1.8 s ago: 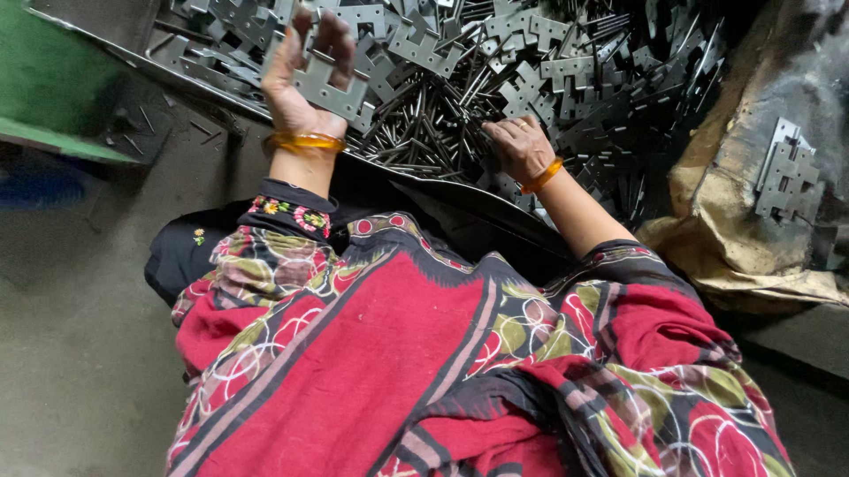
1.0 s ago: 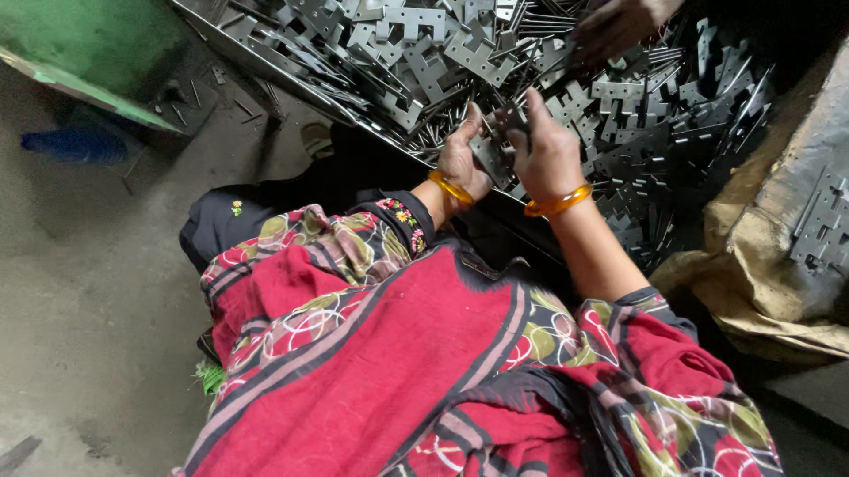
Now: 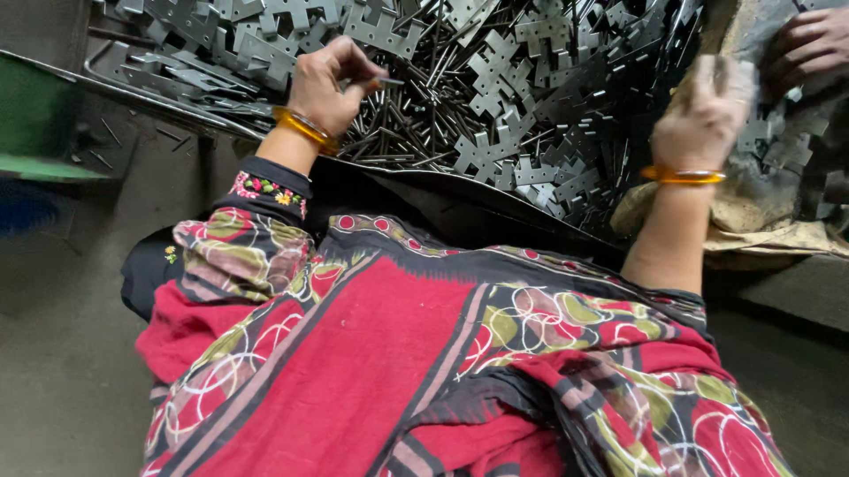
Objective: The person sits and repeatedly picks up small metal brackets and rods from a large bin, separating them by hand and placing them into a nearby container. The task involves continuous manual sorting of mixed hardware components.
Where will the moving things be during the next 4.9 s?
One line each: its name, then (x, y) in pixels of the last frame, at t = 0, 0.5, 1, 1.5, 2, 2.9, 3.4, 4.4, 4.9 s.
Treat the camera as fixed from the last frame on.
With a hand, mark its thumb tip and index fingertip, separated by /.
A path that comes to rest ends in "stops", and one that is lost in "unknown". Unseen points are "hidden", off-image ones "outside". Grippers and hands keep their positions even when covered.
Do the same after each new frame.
notched steel hinge plate: (374, 80) (391, 74) (432, 107) (329, 54) (434, 118) (793, 142) hidden hidden hidden
notched steel hinge plate: hidden (482, 153) (595, 119) (524, 110) (461, 107) (785, 122) hidden hidden hidden
notched steel hinge plate: hidden hidden hidden hidden hidden (467, 101) (386, 95) (409, 40) (458, 122)
notched steel hinge plate: hidden hidden hidden hidden hidden hidden (531, 144) (553, 93) (479, 127)
left hand: (376, 77)/(372, 70) (362, 45)/(364, 47) (421, 112)/(420, 109) (362, 50)/(363, 52) (436, 114)/(439, 105) (442, 92)/(436, 89) (399, 112)/(388, 84) (442, 30)/(428, 29) (438, 91)/(459, 102)
right hand: (695, 101)/(697, 65) (501, 154)/(488, 139) (640, 83)/(587, 86) (517, 127)/(523, 91) (466, 145)/(466, 95) (532, 156)/(527, 135) (528, 150)/(527, 138) (564, 115)/(570, 86) (463, 152)/(461, 108)

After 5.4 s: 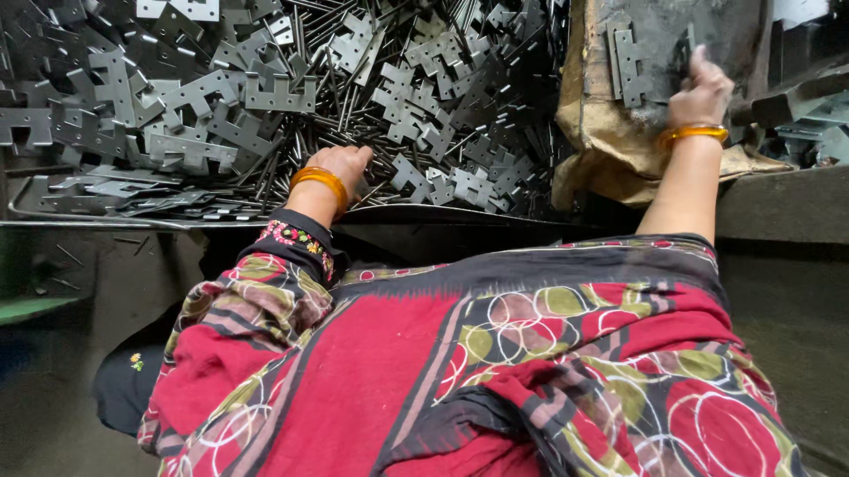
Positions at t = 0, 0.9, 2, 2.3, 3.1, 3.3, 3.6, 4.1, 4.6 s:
notched steel hinge plate: (690, 56) (643, 88) hidden hidden hidden hidden hidden hidden hidden
notched steel hinge plate: (692, 60) (652, 95) hidden hidden hidden hidden hidden hidden hidden
notched steel hinge plate: (281, 94) (289, 97) (361, 164) (590, 41) (644, 84) stops
notched steel hinge plate: hidden (426, 188) (359, 194) (602, 30) (667, 92) stops
notched steel hinge plate: hidden hidden hidden hidden (315, 74) (178, 81) (320, 119) (161, 88) (336, 141)
notched steel hinge plate: hidden hidden hidden hidden hidden hidden hidden (499, 81) (335, 159)
left hand: (354, 195)/(360, 165) (313, 100)/(322, 93) (362, 124)/(373, 112) (286, 126)/(282, 90) (275, 115)/(274, 69) (238, 103)/(194, 52) (307, 136)/(307, 129) (186, 76)/(204, 76) (326, 115)/(370, 131)
right hand: (706, 73)/(712, 34) (447, 196)/(445, 181) (391, 175)/(380, 133) (602, 71)/(622, 27) (444, 140)/(432, 115) (442, 153)/(423, 117) (445, 158)/(418, 131) (515, 54)/(511, 49) (366, 175)/(308, 133)

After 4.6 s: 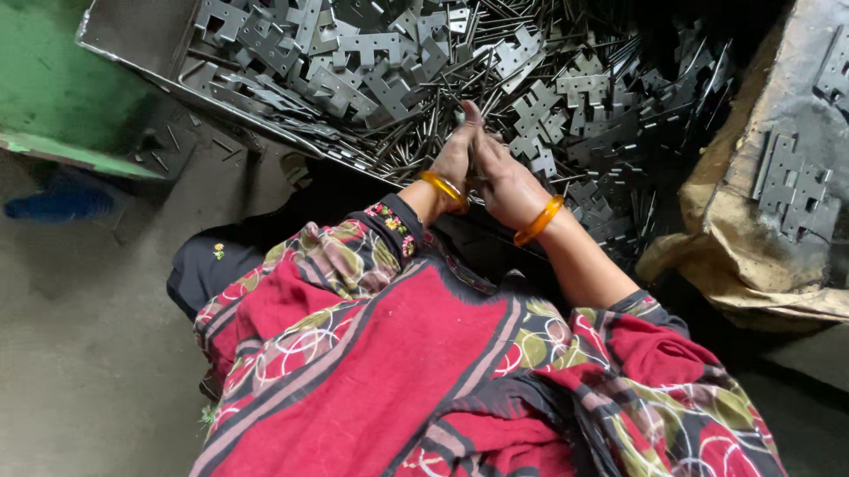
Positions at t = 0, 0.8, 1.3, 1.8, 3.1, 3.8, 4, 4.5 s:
notched steel hinge plate: (467, 135) (837, 183) hidden hidden hidden hidden hidden hidden
notched steel hinge plate: (475, 148) (840, 191) hidden hidden hidden hidden hidden hidden
notched steel hinge plate: hidden (392, 85) (472, 123) (382, 62) (426, 132) (487, 174) (601, 132) hidden
notched steel hinge plate: hidden hidden (554, 210) (570, 190) (578, 149) (494, 182) (611, 128) hidden
left hand: (471, 110)/(499, 138) (399, 105)/(383, 58) (479, 120)/(473, 116) (415, 66)/(426, 53) (443, 109)/(443, 104) (478, 164)/(500, 149) (484, 167)/(506, 134) (179, 129)/(207, 118)
right hand: (489, 174)/(471, 117) (844, 201)/outside (556, 220)/(553, 186) (575, 197)/(573, 188) (598, 165)/(609, 152) (493, 206)/(500, 187) (618, 159)/(614, 151) (770, 96)/(781, 109)

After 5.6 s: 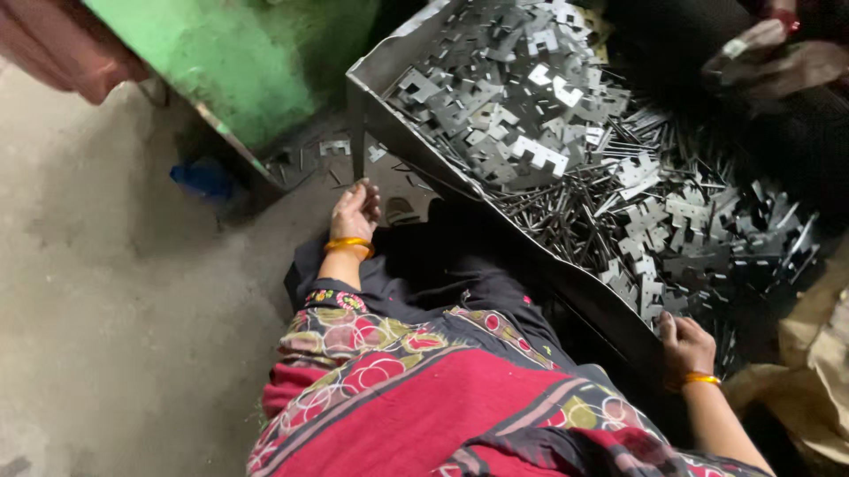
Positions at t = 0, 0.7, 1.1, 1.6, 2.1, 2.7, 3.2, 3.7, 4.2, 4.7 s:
bent metal rod rake: hidden (433, 209) (407, 154) (442, 83) (439, 114) (576, 242) (623, 192) (550, 157) (626, 178) (457, 134)
left hand: (357, 188)/(361, 184) (433, 188)/(438, 190) (410, 189)/(416, 185) (357, 188)/(360, 184) (363, 196)/(369, 197) (365, 184)/(366, 182) (365, 185)/(367, 181) (359, 185)/(361, 185) (370, 190)/(371, 186) (371, 185)/(373, 183)
right hand: (661, 313)/(659, 318) (501, 205)/(472, 155) (492, 175)/(488, 126) (504, 126)/(520, 74) (517, 160)/(505, 108) (648, 307)/(636, 252) (646, 261)/(675, 223) (600, 217)/(605, 162) (643, 257)/(667, 212) (515, 199)/(546, 150)

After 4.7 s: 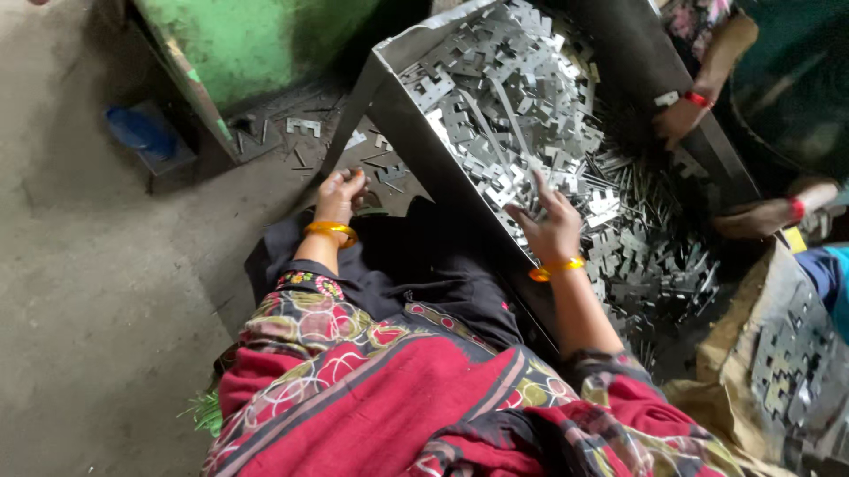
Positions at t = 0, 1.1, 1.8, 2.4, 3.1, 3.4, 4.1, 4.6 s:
bent metal rod rake: (504, 139) (415, 136) (433, 103) (438, 102) (435, 104) (434, 105) (436, 103) (437, 114)
left hand: (359, 172)/(360, 171) (350, 173)/(350, 171) (347, 168)/(345, 168) (342, 171)/(339, 170) stops
right hand: (507, 211)/(541, 171) (436, 168)/(447, 133) (446, 159)/(451, 131) (449, 159)/(454, 136) (448, 159)/(451, 136) (448, 161)/(451, 138) (447, 159)/(451, 138) (438, 160)/(441, 149)

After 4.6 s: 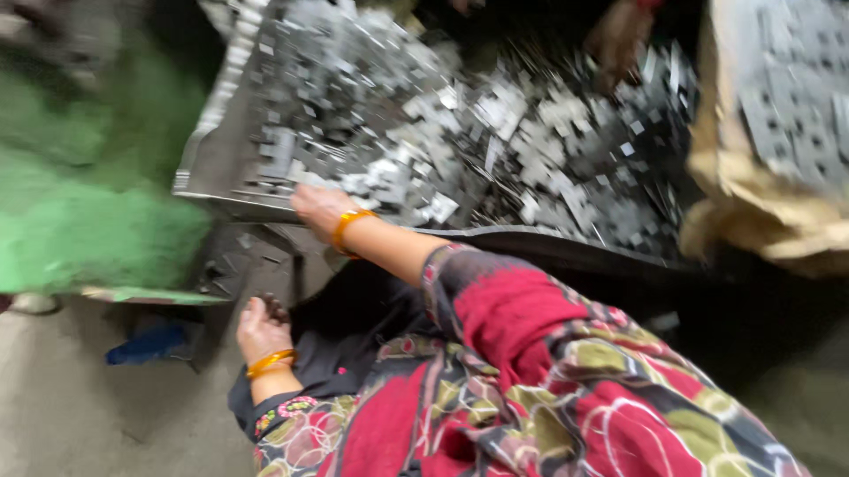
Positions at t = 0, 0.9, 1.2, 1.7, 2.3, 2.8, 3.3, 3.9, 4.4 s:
bent metal rod rake: (272, 189) hidden hidden hidden hidden hidden hidden hidden (280, 231)
notched steel hinge plate: hidden hidden hidden hidden hidden (426, 224) (428, 219) (401, 219) (376, 233)
notched steel hinge plate: hidden hidden hidden hidden hidden (538, 234) (591, 173) hidden hidden
left hand: (254, 301)/(257, 299) (245, 310)/(244, 306) (240, 288)/(231, 285) (396, 244)/(374, 225) (389, 242)/(382, 231) (435, 231)/(422, 234) (419, 238)/(427, 224) (395, 227)/(401, 216) (396, 265)/(389, 205)
right hand: (311, 217)/(304, 208) (433, 215)/(427, 187) (568, 252)/(570, 224) (553, 268)/(544, 227) (540, 252)/(538, 214) (546, 238)/(536, 228) (576, 184)/(586, 163) (478, 224)/(472, 216) (528, 231)/(519, 213)

